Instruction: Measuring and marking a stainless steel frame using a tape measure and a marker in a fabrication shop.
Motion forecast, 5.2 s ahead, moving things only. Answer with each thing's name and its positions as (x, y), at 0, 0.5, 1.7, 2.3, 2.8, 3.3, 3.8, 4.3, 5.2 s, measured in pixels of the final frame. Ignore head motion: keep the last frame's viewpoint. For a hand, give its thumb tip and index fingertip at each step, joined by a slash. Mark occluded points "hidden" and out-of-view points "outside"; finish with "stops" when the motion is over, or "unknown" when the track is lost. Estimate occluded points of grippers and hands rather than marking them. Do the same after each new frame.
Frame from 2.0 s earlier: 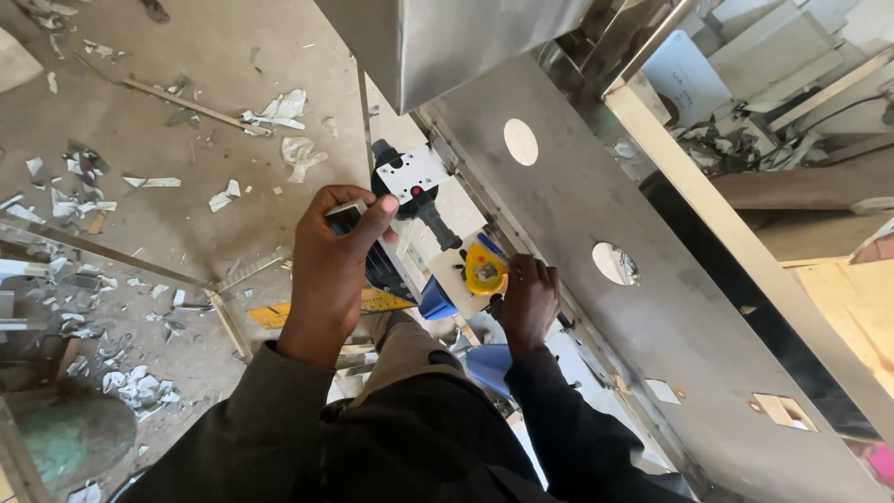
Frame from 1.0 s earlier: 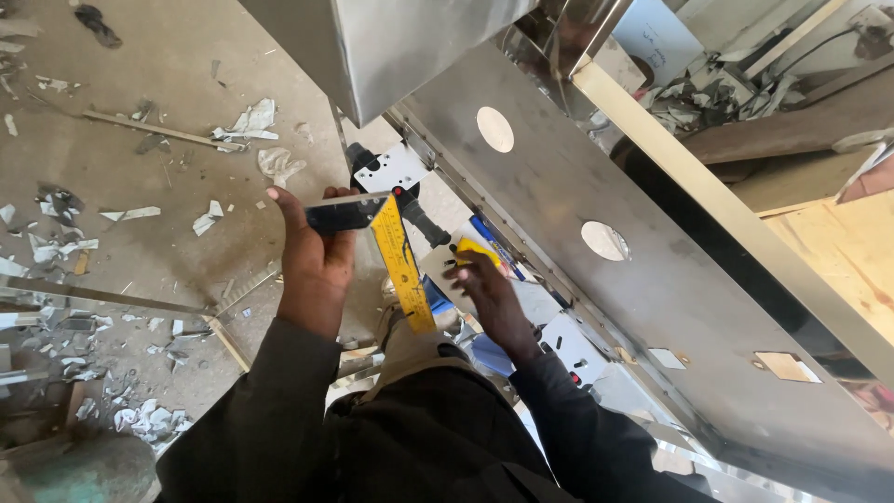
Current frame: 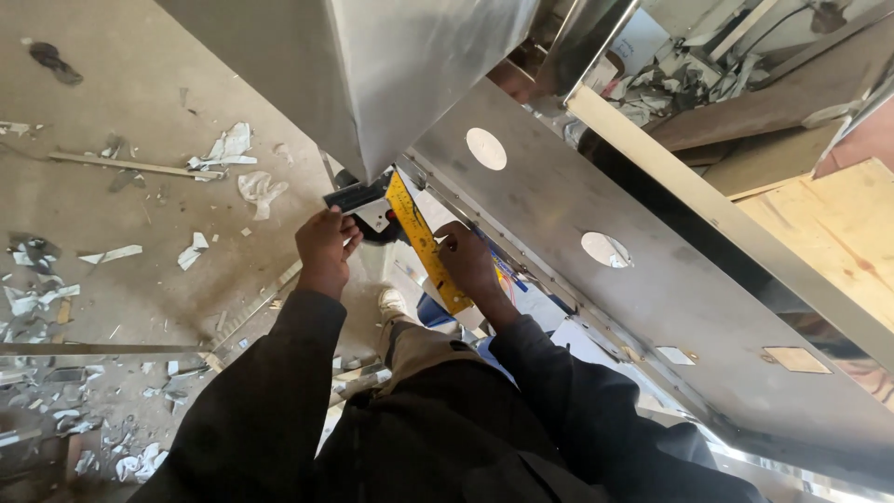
try square with yellow blade and black handle: (409, 217) (401, 227) (387, 223) (387, 223) hidden hidden hidden hidden hidden
yellow tape measure: (501, 281) (467, 284) outside hidden hidden outside outside outside outside
left hand: (333, 208)/(342, 212) (331, 215)/(336, 214) (15, 354)/(72, 309) outside outside outside outside outside outside
right hand: (443, 249)/(431, 235) (488, 300)/(471, 263) (127, 425)/(84, 305) outside unknown

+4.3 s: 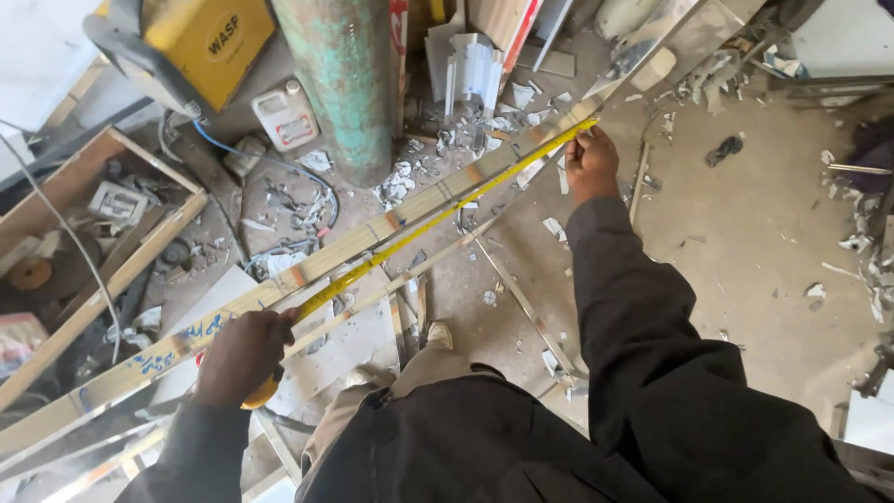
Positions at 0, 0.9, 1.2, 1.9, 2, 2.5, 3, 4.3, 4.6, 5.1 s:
yellow tape measure: (260, 388) (154, 443) (134, 459) (88, 497) (88, 494) (83, 493) (92, 484) (92, 479) stops
left hand: (299, 311)/(296, 346) (193, 357)/(155, 432) (176, 368)/(127, 434) (119, 403)/(46, 428) (120, 398)/(41, 424) (118, 399)/(51, 416) (119, 404)/(43, 420) (120, 399)/(56, 424) (116, 402)/(56, 419) (115, 401)/(61, 414)
right hand: (582, 129)/(594, 125) (429, 218)/(426, 213) (413, 224)/(413, 220) (390, 238)/(394, 232) (385, 241)/(391, 235) (378, 250)/(384, 241) (352, 266)/(355, 259) (314, 287)/(317, 280) stops

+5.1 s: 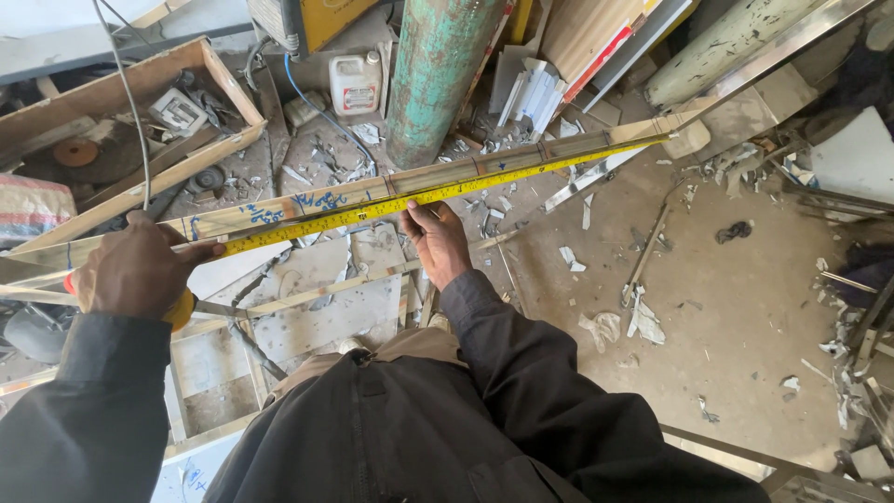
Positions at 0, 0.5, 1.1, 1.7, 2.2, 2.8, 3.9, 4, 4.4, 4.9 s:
left hand: (225, 244)/(167, 245) (224, 247)/(172, 254) (224, 247)/(169, 249) (222, 248)/(171, 257) (223, 249)/(173, 257) (222, 249)/(168, 252) (225, 248)/(164, 249) (223, 248)/(149, 244) stops
right hand: (413, 207)/(417, 204) (429, 206)/(432, 202) (405, 209)/(404, 208) (396, 210)/(393, 208) stops

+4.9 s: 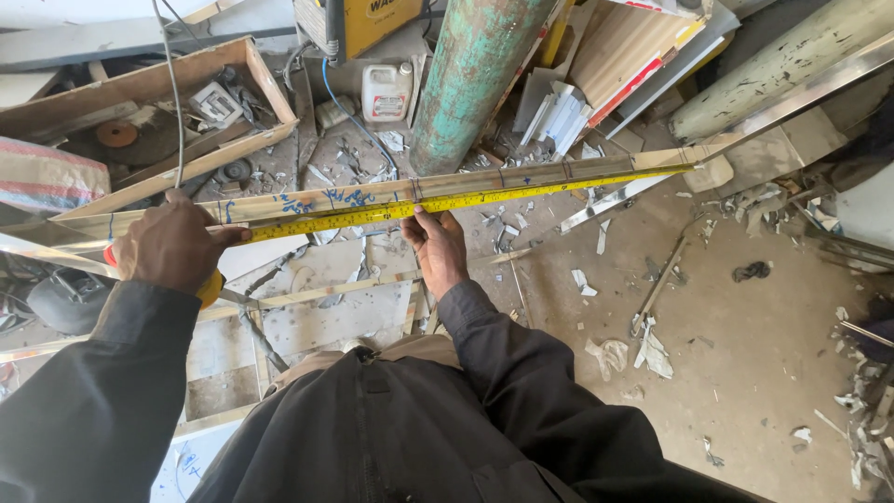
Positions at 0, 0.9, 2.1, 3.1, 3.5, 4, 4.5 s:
yellow tape measure: (210, 286) (208, 286) (205, 288) (245, 307) (192, 279) (209, 276) (223, 275)
left hand: (250, 232)/(187, 224) (250, 230)/(191, 224) (251, 231)/(197, 234) (305, 245)/(294, 269) (241, 233)/(239, 245) (258, 231)/(245, 253) (271, 235)/(255, 254)
right hand: (420, 211)/(420, 207) (419, 210)/(421, 212) (424, 210)/(420, 210) (490, 218)/(490, 213) (453, 211)/(461, 211) (414, 210)/(436, 208) (421, 205)/(445, 203)

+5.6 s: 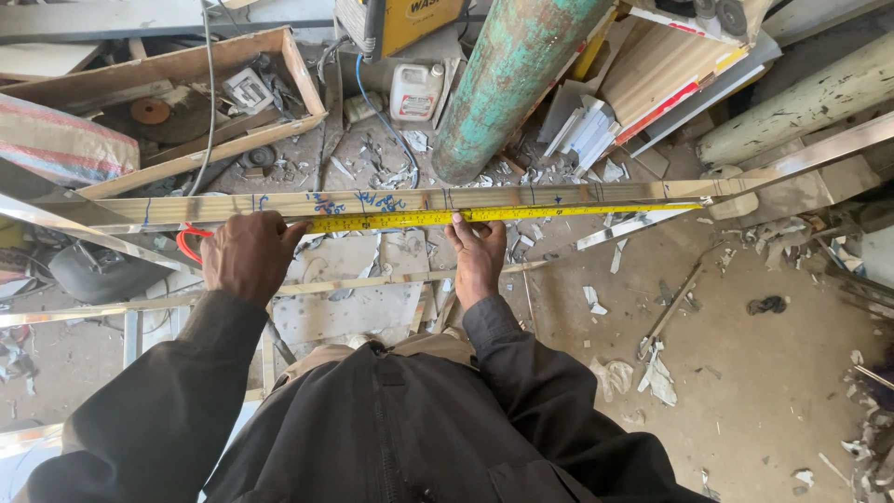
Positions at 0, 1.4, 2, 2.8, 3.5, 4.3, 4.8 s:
yellow tape measure: (254, 263) (306, 296) (529, 282) (556, 374) (590, 376) (602, 246) (616, 268)
blue and white marker pen: hidden hidden outside outside (774, 446) (818, 373) outside
blue marker cap: hidden hidden outside outside (793, 418) (876, 201) outside
left hand: (308, 227)/(287, 245) (402, 250)/(373, 260) (596, 301)/(576, 319) (612, 391)/(606, 406) (682, 368)/(676, 393) (699, 184)/(702, 213) (732, 200)/(720, 222)
right hand: (456, 211)/(480, 214) (512, 228)/(530, 230) (658, 370)/(660, 365) outside (669, 427)/(676, 410) (708, 381)/(702, 349) (847, 293)/(840, 299)

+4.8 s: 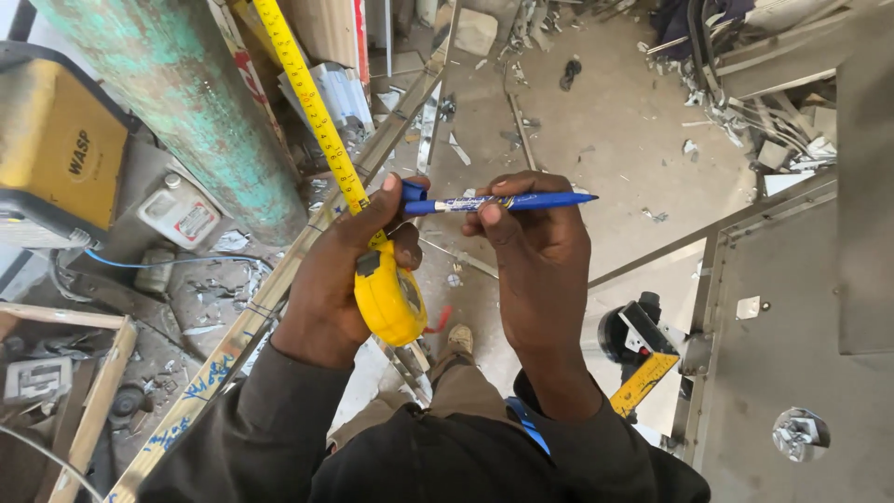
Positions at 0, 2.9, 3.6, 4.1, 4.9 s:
right hand: (493, 203)/(503, 195) outside unknown

